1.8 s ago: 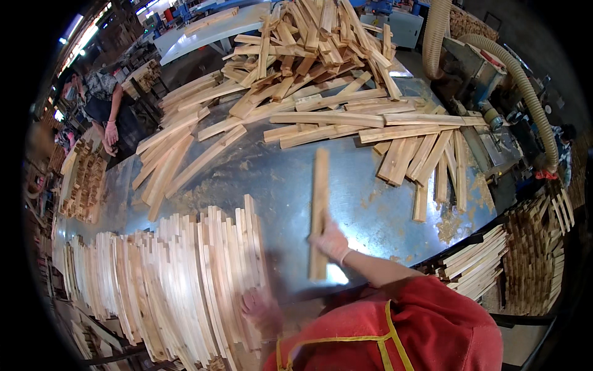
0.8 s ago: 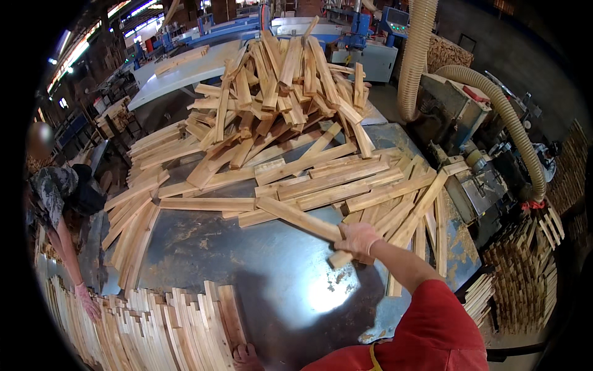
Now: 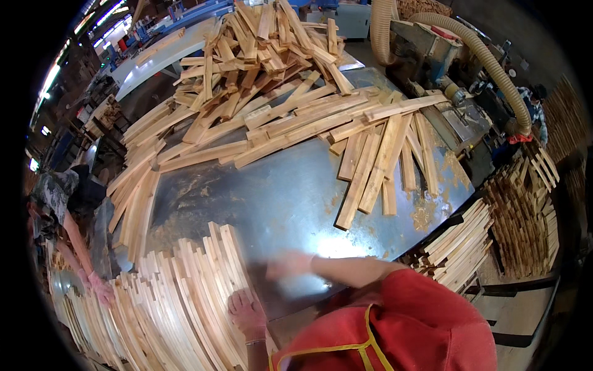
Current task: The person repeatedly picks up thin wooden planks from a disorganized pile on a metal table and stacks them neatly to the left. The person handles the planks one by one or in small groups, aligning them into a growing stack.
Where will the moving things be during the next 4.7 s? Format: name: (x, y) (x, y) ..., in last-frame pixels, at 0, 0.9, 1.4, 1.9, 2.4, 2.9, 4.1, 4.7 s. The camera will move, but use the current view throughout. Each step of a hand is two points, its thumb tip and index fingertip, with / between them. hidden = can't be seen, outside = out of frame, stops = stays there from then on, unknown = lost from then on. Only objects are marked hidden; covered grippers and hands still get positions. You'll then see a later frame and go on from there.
wooden plank: (241, 278) (249, 288) (249, 288) (249, 288) hidden hidden hidden hidden
wooden plank: (359, 181) (345, 225) (273, 269) (253, 288) (253, 288) (253, 288) hidden hidden
wooden plank: (380, 167) (380, 167) (301, 221) (260, 283) (258, 276) (258, 276) hidden hidden
wooden plank: hidden (334, 158) (350, 178) (344, 185) (348, 203) (325, 219) (248, 280) (248, 280)
wooden plank: hidden hidden (341, 131) (341, 131) (341, 131) (325, 151) (251, 265) (226, 300)
wooden plank: hidden hidden hidden hidden hidden hidden (301, 154) (284, 152)
left hand: (255, 301)/(242, 291) (329, 262)/(315, 241) (297, 301)/(291, 295) (284, 317)/(263, 308) (333, 264)/(314, 241) (326, 284)/(317, 269) (297, 295)/(277, 287) (242, 312)/(226, 304)
right hand: (275, 274)/(274, 268) (346, 150)/(338, 137) (300, 227)/(303, 211) (299, 242)/(288, 224) (319, 223)/(309, 212) (350, 158)/(340, 141) (285, 287)/(273, 275) (310, 160)/(296, 139)

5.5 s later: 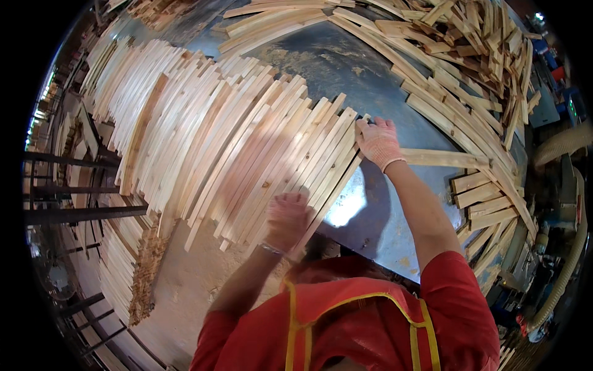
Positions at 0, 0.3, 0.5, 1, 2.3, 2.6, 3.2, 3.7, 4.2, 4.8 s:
wooden plank: (320, 181) (353, 140) (386, 135) (289, 143) hidden hidden hidden hidden hidden hidden
wooden plank: (426, 159) (412, 137) (421, 135) (435, 139) (495, 271) (449, 346) (424, 331) hidden hidden hidden
wooden plank: hidden hidden hidden hidden (473, 180) (480, 181) (468, 180) (395, 208) (332, 181) (332, 185)
wooden plank: hidden hidden hidden hidden hidden hidden hidden (449, 132) (449, 132) (433, 139)
left hand: (304, 206)/(295, 194) (337, 171)/(333, 152) (363, 129)/(379, 108) (284, 160)/(286, 148) (381, 189)/(399, 162) (432, 177)/(447, 153) (420, 187)/(412, 178) (353, 234)/(349, 212) (319, 213)/(323, 194) (319, 211)/(319, 192)
right hand: (360, 133)/(360, 120) (398, 154)/(403, 142) (414, 143)/(418, 140) (439, 135)/(430, 128) (461, 284)/(468, 280) (438, 341)/(438, 346) (446, 329)/(449, 331) (389, 210)/(390, 204) (421, 149)/(430, 137) (416, 198)/(412, 179)

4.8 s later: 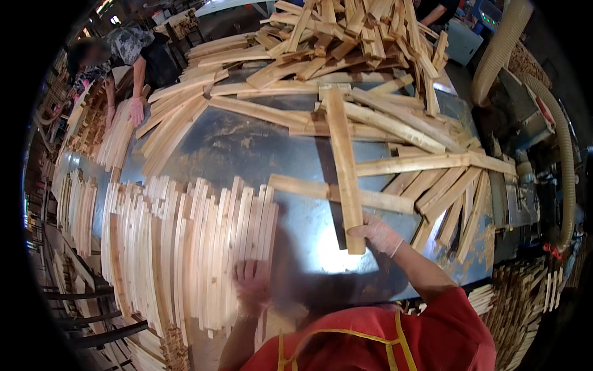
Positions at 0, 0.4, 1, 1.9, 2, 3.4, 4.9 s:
brownish wooden plank: (341, 193) (341, 193) (298, 192) (278, 257) (276, 257) hidden hidden
wooden plank: (344, 167) (277, 253) (274, 251) hidden hidden hidden hidden
wooden plank: (412, 164) (412, 164) (412, 164) (412, 164) (412, 164) (282, 280) (188, 227)
brownish wooden plank: hidden hidden hidden hidden hidden (386, 195) (332, 250)
left hand: (269, 278)/(261, 263) (278, 273)/(266, 250) (276, 271)/(270, 261) (285, 273)/(275, 257) (285, 274)/(275, 258) (286, 279)/(284, 262) (201, 287)/(192, 275)
right hand: (350, 233)/(343, 214) (291, 298)/(286, 287) (315, 220)/(317, 202) (312, 238)/(310, 228) (320, 221)/(317, 209) (388, 202)/(384, 184) (322, 265)/(328, 250)

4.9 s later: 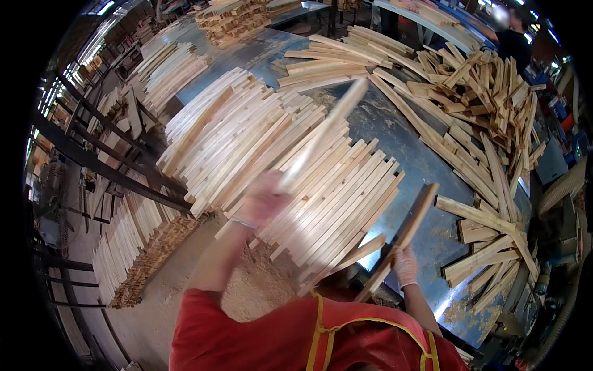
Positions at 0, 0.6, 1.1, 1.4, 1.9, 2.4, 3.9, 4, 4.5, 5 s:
brownish wooden plank: (400, 241) (377, 216) (382, 210) (382, 210) hidden hidden hidden hidden hidden hidden
wooden plank: (477, 215) (477, 215) (435, 170) (446, 164) (372, 227) (371, 220) hidden hidden hidden hidden
wooden plank: hidden hidden hidden hidden (507, 209) (507, 209) (438, 165) (436, 169) (422, 190) (378, 173)
wooden plank: hidden hidden hidden hidden hidden hidden hidden hidden (359, 215) (318, 194)
left hand: (290, 196)/(286, 182) (348, 256)/(351, 229) (351, 253)/(358, 237) (351, 253)/(360, 238) (344, 264)/(343, 245) (359, 268)/(359, 257) (290, 189)/(298, 176) (292, 189)/(298, 175) (338, 221)/(337, 199) (298, 215)/(297, 215)
right hand: (393, 245)/(399, 239) (358, 241)/(371, 230) (447, 167)/(453, 173) (456, 170)/(456, 170) (358, 245)/(366, 240) (352, 243)/(367, 231) (406, 170)/(410, 161) (411, 174)/(414, 169) (407, 205)/(405, 183) (373, 172)/(391, 165)

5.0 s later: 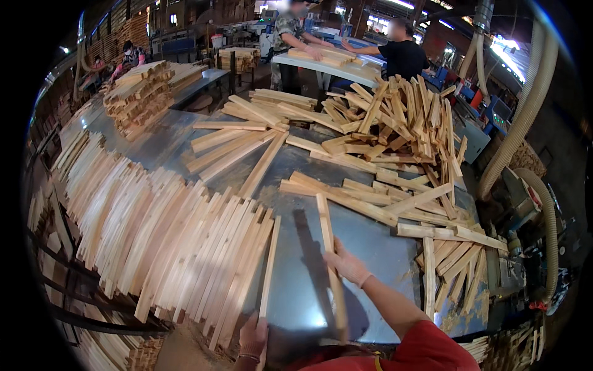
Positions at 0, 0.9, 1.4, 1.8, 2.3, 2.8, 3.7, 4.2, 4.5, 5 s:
wooden plank: (331, 264) (255, 297) (257, 295) (259, 294) (261, 292) (261, 292) hidden hidden hidden hidden
wooden plank: (268, 283) (265, 353) (265, 353) (269, 358) outside (270, 291) (262, 285) hidden hidden hidden
wooden plank: hidden hidden hidden hidden hidden (279, 201) (261, 187) (261, 187) (261, 187) (254, 185)
wooden plank: hidden hidden hidden hidden hidden hidden (299, 218) (283, 274) (272, 277) (274, 276)
left hand: (264, 320)/(261, 318) outside outside (272, 369)/(262, 363) outside (257, 339)/(247, 324) (256, 313)/(250, 294) (283, 297)/(271, 281) (263, 312)/(260, 295) (263, 311)/(262, 295)
right hand: (322, 258)/(334, 240) (254, 276)/(272, 259) (278, 251)/(281, 242) (280, 236)/(285, 221) (265, 268)/(276, 251) (311, 248)/(313, 230) (329, 269)/(336, 248) (284, 340)/(277, 319) (314, 246)/(317, 237) (286, 214)/(288, 206)

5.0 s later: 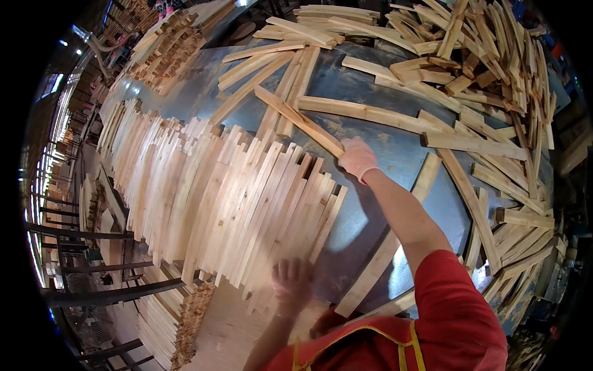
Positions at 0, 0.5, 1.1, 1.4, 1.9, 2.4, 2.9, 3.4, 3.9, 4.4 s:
wooden plank: (301, 123) (386, 221) (306, 239) (306, 239) (306, 239) hidden hidden hidden hidden hidden
wooden plank: (389, 243) (389, 243) (389, 243) (406, 224) (386, 255) (325, 234) (321, 230) (321, 230) hidden hidden
wooden plank: (394, 304) (394, 304) (394, 304) (415, 293) (391, 258) (332, 240) (327, 238) (327, 238) hidden hidden
wooden plank: (477, 232) (477, 232) (477, 232) (477, 232) (477, 232) (477, 232) (457, 249) (385, 255) (392, 231) (399, 224)
wooden plank: (447, 335) (447, 335) (447, 335) (447, 335) (447, 335) (447, 335) (447, 335) (447, 335) (441, 352) (455, 308)
left hand: (305, 278)/(305, 262) (311, 273)/(302, 253) (354, 276)/(347, 251) (373, 270)/(362, 244) (353, 305)/(354, 291) (323, 281)/(310, 255) (319, 278)/(310, 257) (323, 279)/(317, 261) (348, 272)/(348, 250) (368, 262)/(366, 249)
right hand: (341, 160)/(345, 148) (356, 278)/(358, 274) (476, 192)/(483, 173) (418, 294)/(426, 292) (379, 259)/(401, 245) (331, 269)/(327, 254) (433, 295)/(450, 283) (351, 284)/(368, 271) (434, 321)/(453, 313) (446, 320)/(466, 302)

